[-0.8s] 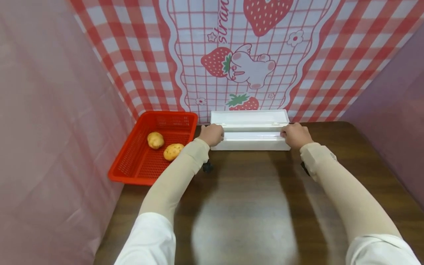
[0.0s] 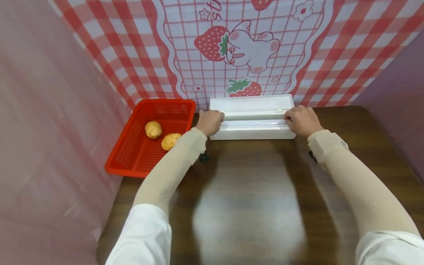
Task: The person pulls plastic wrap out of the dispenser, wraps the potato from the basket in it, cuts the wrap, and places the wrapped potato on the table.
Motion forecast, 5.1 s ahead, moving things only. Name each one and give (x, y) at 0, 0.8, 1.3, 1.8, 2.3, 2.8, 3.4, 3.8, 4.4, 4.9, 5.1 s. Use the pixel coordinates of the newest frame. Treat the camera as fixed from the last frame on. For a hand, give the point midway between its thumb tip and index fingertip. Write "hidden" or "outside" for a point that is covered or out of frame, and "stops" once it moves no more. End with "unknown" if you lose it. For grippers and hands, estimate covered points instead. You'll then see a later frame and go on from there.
clear plastic wrap sheet: (254, 122) (253, 120) (254, 119) (254, 118) (254, 118) (254, 117) (255, 114) (254, 113) (255, 112) stops
left hand: (225, 122) (225, 116) (224, 113) (224, 110) (224, 113) (224, 112) (223, 109) (222, 107) (222, 103) stops
right hand: (289, 120) (289, 113) (291, 111) (293, 109) (293, 109) (295, 109) (294, 106) (294, 104) (296, 101) (297, 99) (298, 98)

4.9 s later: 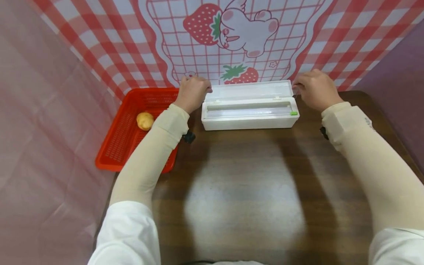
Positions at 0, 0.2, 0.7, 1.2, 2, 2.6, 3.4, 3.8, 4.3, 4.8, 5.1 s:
clear plastic wrap sheet: (251, 100) (252, 100) (252, 99) (252, 97) (253, 90) (255, 85) (256, 78) (256, 78) (257, 80) (256, 77) (257, 76)
left hand: (215, 91) (215, 90) (214, 88) (214, 86) (213, 75) (214, 66) (213, 52) (212, 52) (213, 51) (211, 47) (211, 45)
right hand: (297, 87) (298, 86) (300, 83) (302, 78) (306, 68) (313, 59) (321, 44) (319, 41) (321, 40) (322, 34) (325, 34)

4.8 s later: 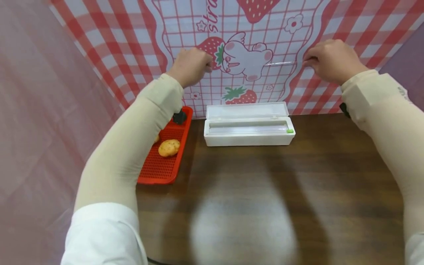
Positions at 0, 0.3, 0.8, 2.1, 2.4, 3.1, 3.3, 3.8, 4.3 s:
clear plastic wrap sheet: (254, 96) (254, 95) (257, 99) (257, 87) (257, 89) (257, 163) (256, 175) (253, 176) (253, 178)
left hand: (215, 70) (215, 69) (216, 76) (213, 60) (211, 64) (209, 186) (216, 208) (217, 212) (219, 220)
right hand: (309, 62) (311, 62) (319, 73) (325, 51) (328, 53) (316, 190) (305, 206) (297, 212) (296, 217)

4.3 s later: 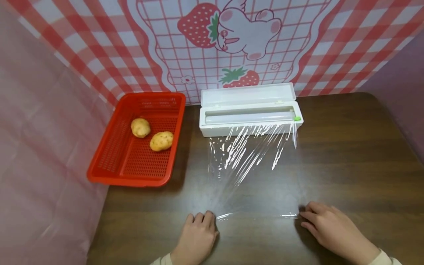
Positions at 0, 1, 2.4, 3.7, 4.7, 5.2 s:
oblong yellow potato: (162, 141) (162, 141) (162, 141) (163, 140) (158, 126) (173, 121)
left hand: (218, 222) (216, 225) (168, 145) (168, 140) (163, 127) (179, 124)
right hand: (303, 220) (307, 226) (312, 217) (305, 215) (303, 215) (299, 211)

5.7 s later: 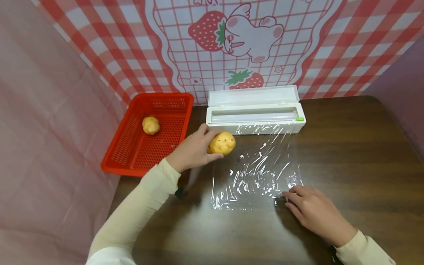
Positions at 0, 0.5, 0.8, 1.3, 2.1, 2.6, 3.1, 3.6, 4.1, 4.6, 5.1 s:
clear plastic wrap sheet: (256, 168) (256, 167) (257, 165) (257, 164) (255, 158) (255, 157) (254, 156) (254, 155) (254, 154) stops
oblong yellow potato: (222, 144) (252, 168) (259, 176) (259, 182) (259, 180) (258, 180) (258, 180) (257, 181) (258, 180) (258, 176) (256, 168)
left hand: (226, 145) (256, 169) (263, 177) (264, 182) (264, 179) (265, 183) (264, 184) (264, 184) (263, 179) (264, 169) (257, 157)
right hand: (287, 196) (277, 199) (275, 204) (272, 206) (268, 193) (270, 191) (272, 189) (264, 184) (263, 181) (264, 172) (264, 162)

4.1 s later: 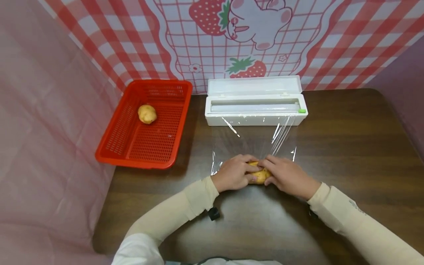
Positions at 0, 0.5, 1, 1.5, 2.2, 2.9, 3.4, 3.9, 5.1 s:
clear plastic wrap sheet: (254, 147) (255, 144) (255, 144) (254, 143) (253, 138) (254, 134) (254, 134) (235, 137) (235, 137)
oblong yellow potato: (258, 173) (258, 169) (256, 161) (261, 157) (260, 151) (253, 146) (254, 142) hidden hidden
left hand: (264, 172) (264, 163) (258, 150) (265, 161) (263, 150) (258, 141) (257, 139) (279, 130) (307, 113)
right hand: (263, 175) (264, 165) (264, 156) (266, 154) (270, 146) (259, 148) (258, 141) (299, 114) (304, 115)

